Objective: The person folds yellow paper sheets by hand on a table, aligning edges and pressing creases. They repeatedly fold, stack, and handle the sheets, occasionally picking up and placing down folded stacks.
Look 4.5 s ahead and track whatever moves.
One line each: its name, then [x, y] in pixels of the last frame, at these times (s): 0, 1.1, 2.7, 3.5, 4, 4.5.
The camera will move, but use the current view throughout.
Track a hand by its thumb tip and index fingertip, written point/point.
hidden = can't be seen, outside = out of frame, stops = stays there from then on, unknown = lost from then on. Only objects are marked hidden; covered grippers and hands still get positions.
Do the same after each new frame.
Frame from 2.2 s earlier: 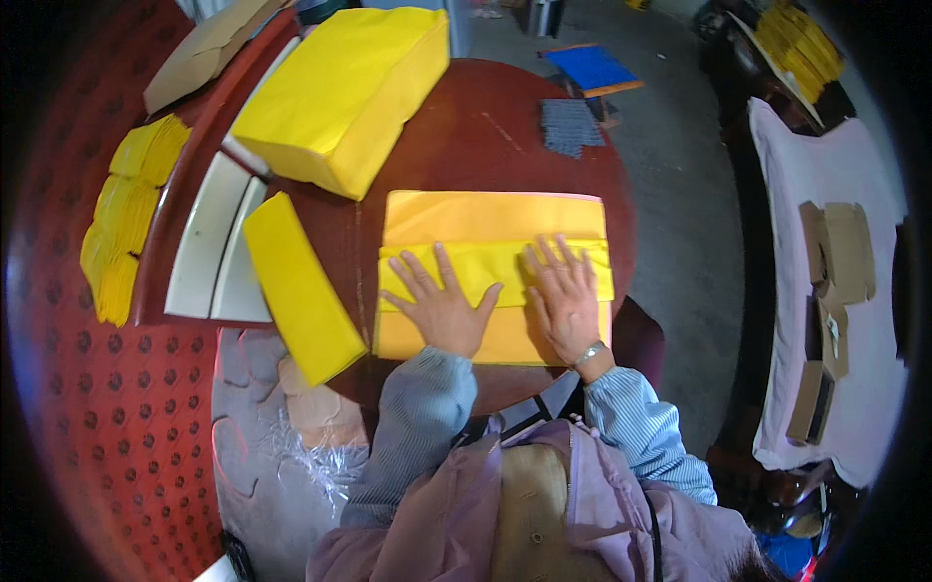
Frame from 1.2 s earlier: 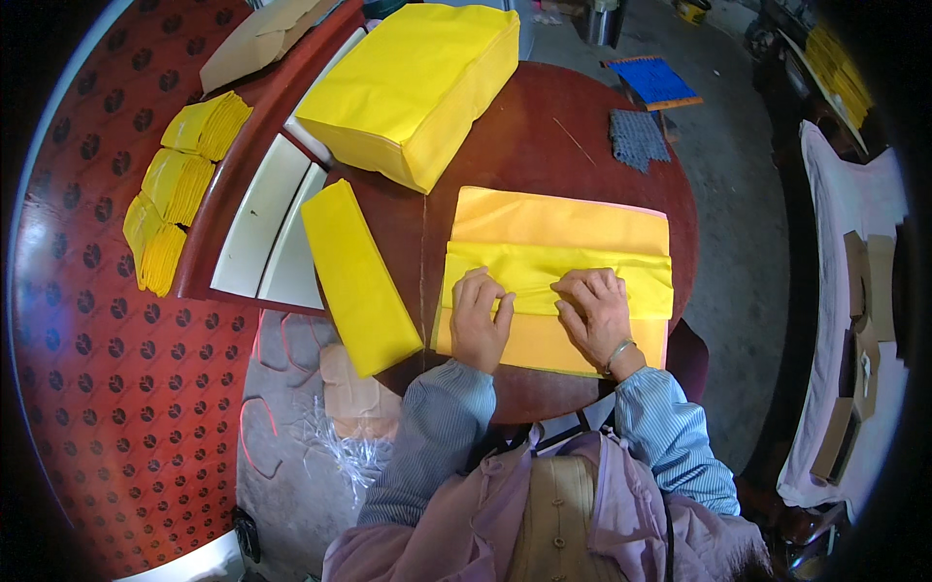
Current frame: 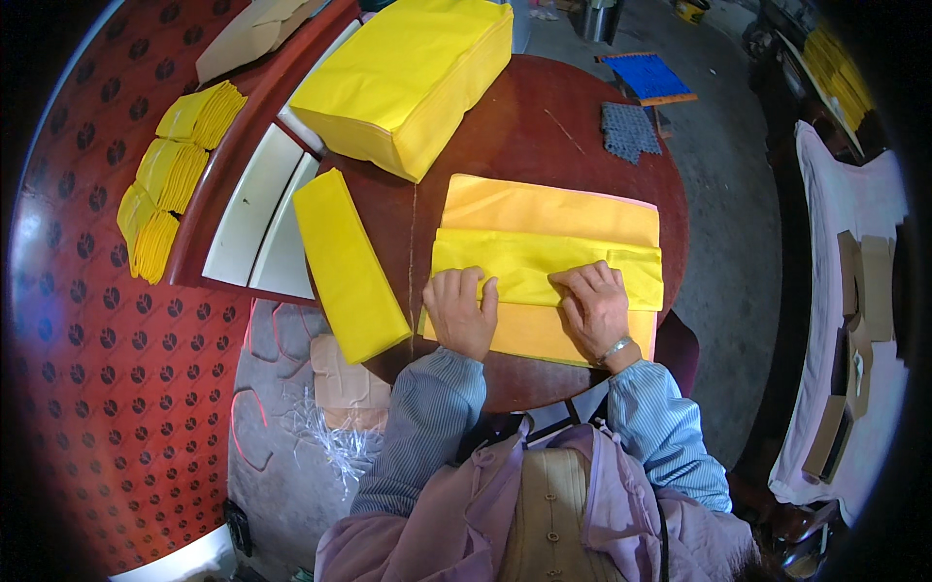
left hand: [492, 282]/[482, 275] [497, 290]/[493, 282] [506, 299]/[506, 294] [512, 298]/[530, 284] [476, 293]/[480, 285] [550, 293]/[537, 240]
right hand: [565, 295]/[558, 282] [634, 298]/[639, 295] [626, 306]/[629, 300] [582, 305]/[575, 291] [605, 303]/[605, 296] [640, 307]/[642, 301]

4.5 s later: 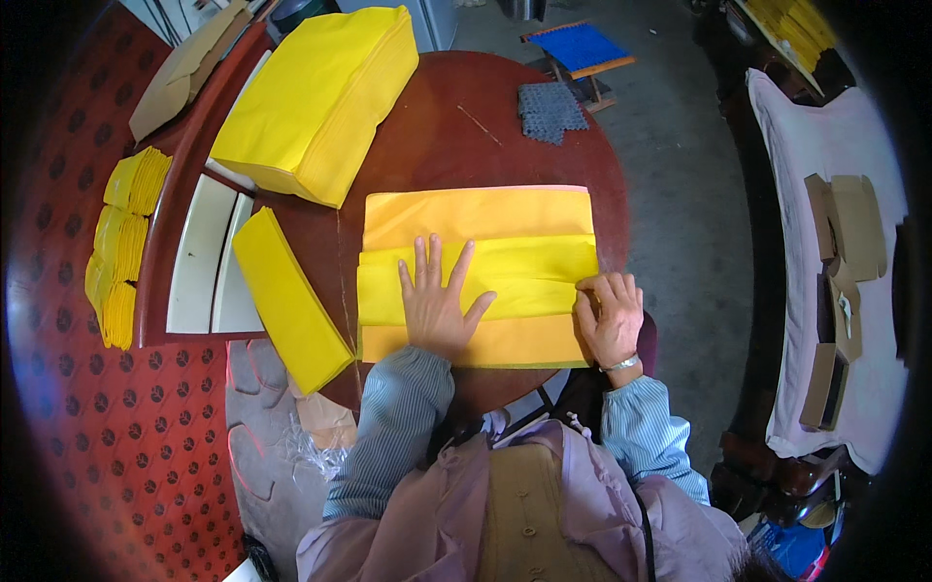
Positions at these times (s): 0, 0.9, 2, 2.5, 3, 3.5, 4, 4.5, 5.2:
folded yellow paper sheet: [478, 279] [483, 279] [493, 302] [294, 298] [315, 285] [314, 285] [296, 290] [285, 296] [289, 299]
stack of flat orange-yellow paper sheets: [478, 226] [478, 226] [478, 226] [478, 226] [478, 226] [478, 226] [478, 226] [478, 226] [475, 269]
left hand: [486, 294]/[464, 244] [452, 297]/[395, 247] [472, 312]/[471, 293] [257, 303]/[254, 276] [282, 279]/[281, 272] [274, 278]/[264, 272] [376, 367]/[329, 326] [383, 382]/[355, 347] [483, 331]/[458, 290]
right hand: [583, 295]/[584, 288] [539, 275]/[557, 226] [571, 306]/[560, 277] [321, 354]/[309, 316] [336, 311]/[341, 297] [330, 306]/[335, 281] [347, 327]/[335, 290] [506, 197]/[501, 185] [562, 140]/[569, 119]

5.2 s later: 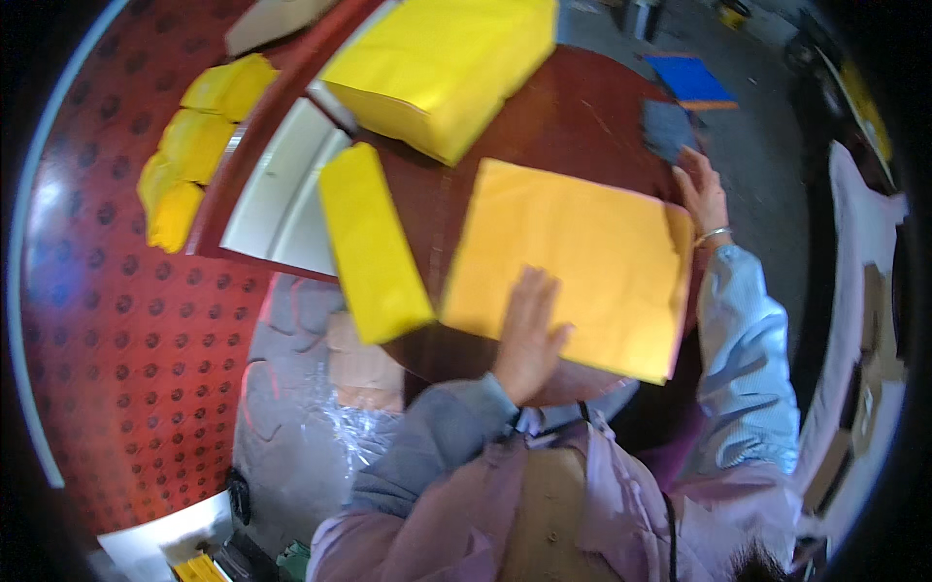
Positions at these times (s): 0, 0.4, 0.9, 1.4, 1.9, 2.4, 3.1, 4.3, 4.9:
left hand: [566, 327]/[555, 280] [548, 297]/[544, 257] [528, 296]/[531, 275] [521, 301]/[524, 282] [517, 305]/[522, 287] [518, 307]/[523, 287] [525, 304]/[529, 282] [581, 346]/[596, 343] [569, 335]/[583, 325]
right hand: [674, 164]/[683, 146] [669, 369]/[671, 349] [643, 339]/[648, 306] [648, 332]/[651, 301] [648, 330]/[657, 292] [666, 259]/[678, 229] [647, 343]/[640, 326] [649, 361]/[634, 342] [639, 365]/[632, 337]

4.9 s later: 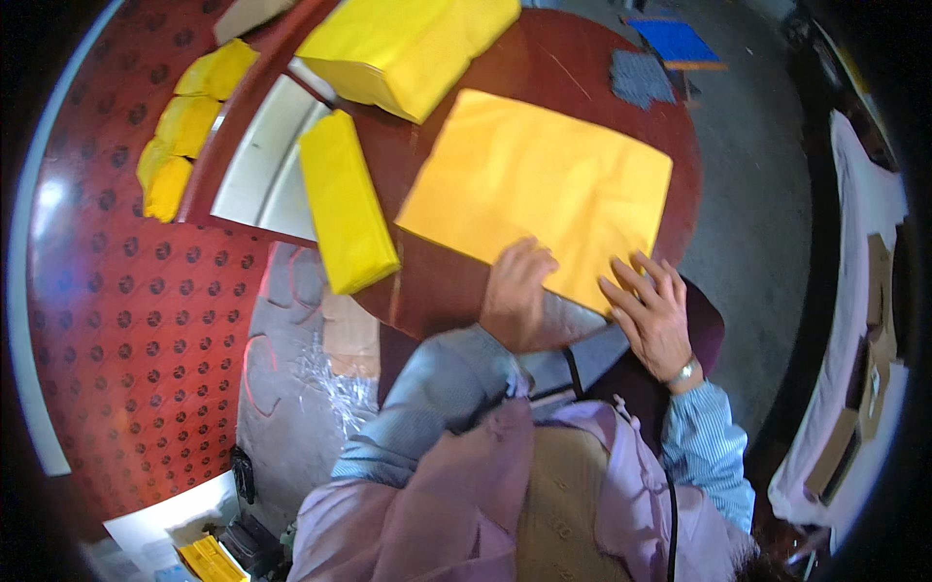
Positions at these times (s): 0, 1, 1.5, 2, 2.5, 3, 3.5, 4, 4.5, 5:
left hand: [538, 279]/[551, 268] [493, 250]/[500, 238] [447, 229]/[453, 221] [573, 301]/[593, 290] [563, 300]/[583, 298] [561, 313]/[582, 308] [580, 307]/[598, 295] [578, 305]/[597, 295] [599, 298]/[596, 291] [594, 289]/[592, 284]
right hand: [616, 312]/[606, 281] [609, 317]/[599, 285] [614, 314]/[608, 284] [649, 316]/[638, 299] [654, 217]/[658, 218] [630, 105]/[631, 83] [630, 321]/[624, 304] [625, 309]/[622, 297] [624, 306]/[628, 291] [627, 306]/[631, 289]

